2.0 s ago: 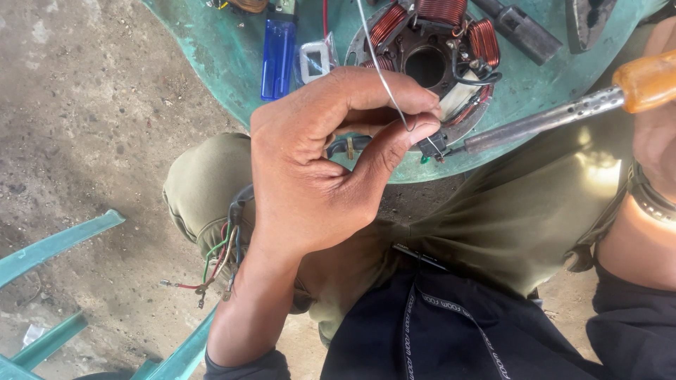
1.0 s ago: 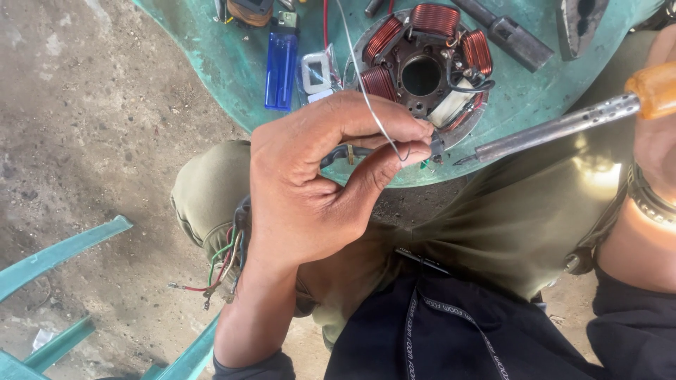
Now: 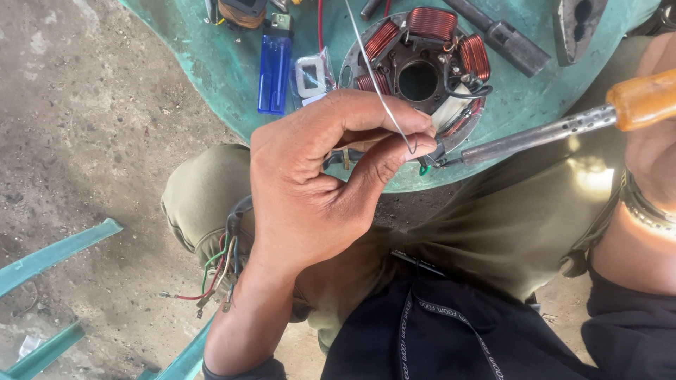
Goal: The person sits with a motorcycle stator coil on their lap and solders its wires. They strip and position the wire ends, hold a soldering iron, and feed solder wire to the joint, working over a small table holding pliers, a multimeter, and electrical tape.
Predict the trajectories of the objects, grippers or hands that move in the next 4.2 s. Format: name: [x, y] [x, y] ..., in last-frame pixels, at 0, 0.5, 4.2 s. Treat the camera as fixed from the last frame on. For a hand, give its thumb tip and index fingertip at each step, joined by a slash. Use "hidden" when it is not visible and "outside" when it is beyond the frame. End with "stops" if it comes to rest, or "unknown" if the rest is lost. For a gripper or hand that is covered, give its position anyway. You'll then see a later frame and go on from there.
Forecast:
silver solder wire: [377, 88] [389, 84] [406, 86]
left hand: [416, 137]/[416, 126] [418, 133]/[420, 131] [429, 130]/[430, 134]
right hand: outside/[666, 110] outside/[662, 115] [664, 103]/[646, 110]

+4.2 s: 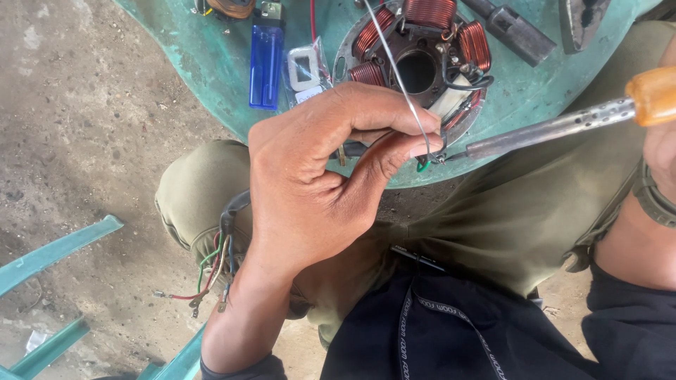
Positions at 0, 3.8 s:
right hand: [672, 93]/[653, 100] [674, 102]/[660, 76]

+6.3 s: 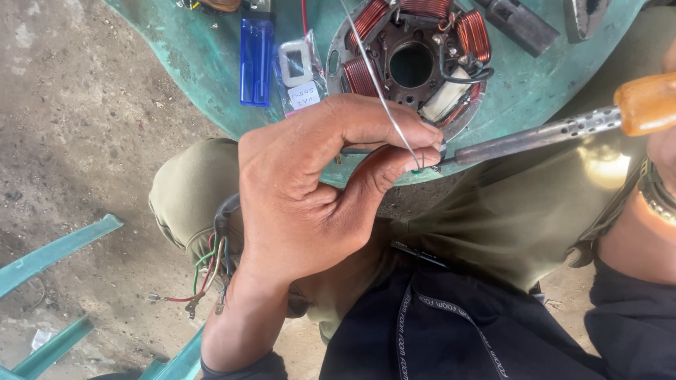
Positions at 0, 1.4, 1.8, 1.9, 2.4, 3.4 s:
soldering iron with orange handle: [581, 126] hidden hidden [585, 130] [587, 107] [588, 108]
silver solder wire: [378, 90] [383, 85] [389, 86] [385, 87] [256, 81] [317, 95]
small black pickup coil with green wire: [439, 154] [438, 148] [443, 151] [443, 152] [413, 144] [413, 144]
left hand: [415, 137]/[426, 136] [420, 133]/[423, 132] [423, 135]/[426, 138] [423, 137]/[426, 137] [381, 139]/[361, 121] [245, 246]/[244, 232]

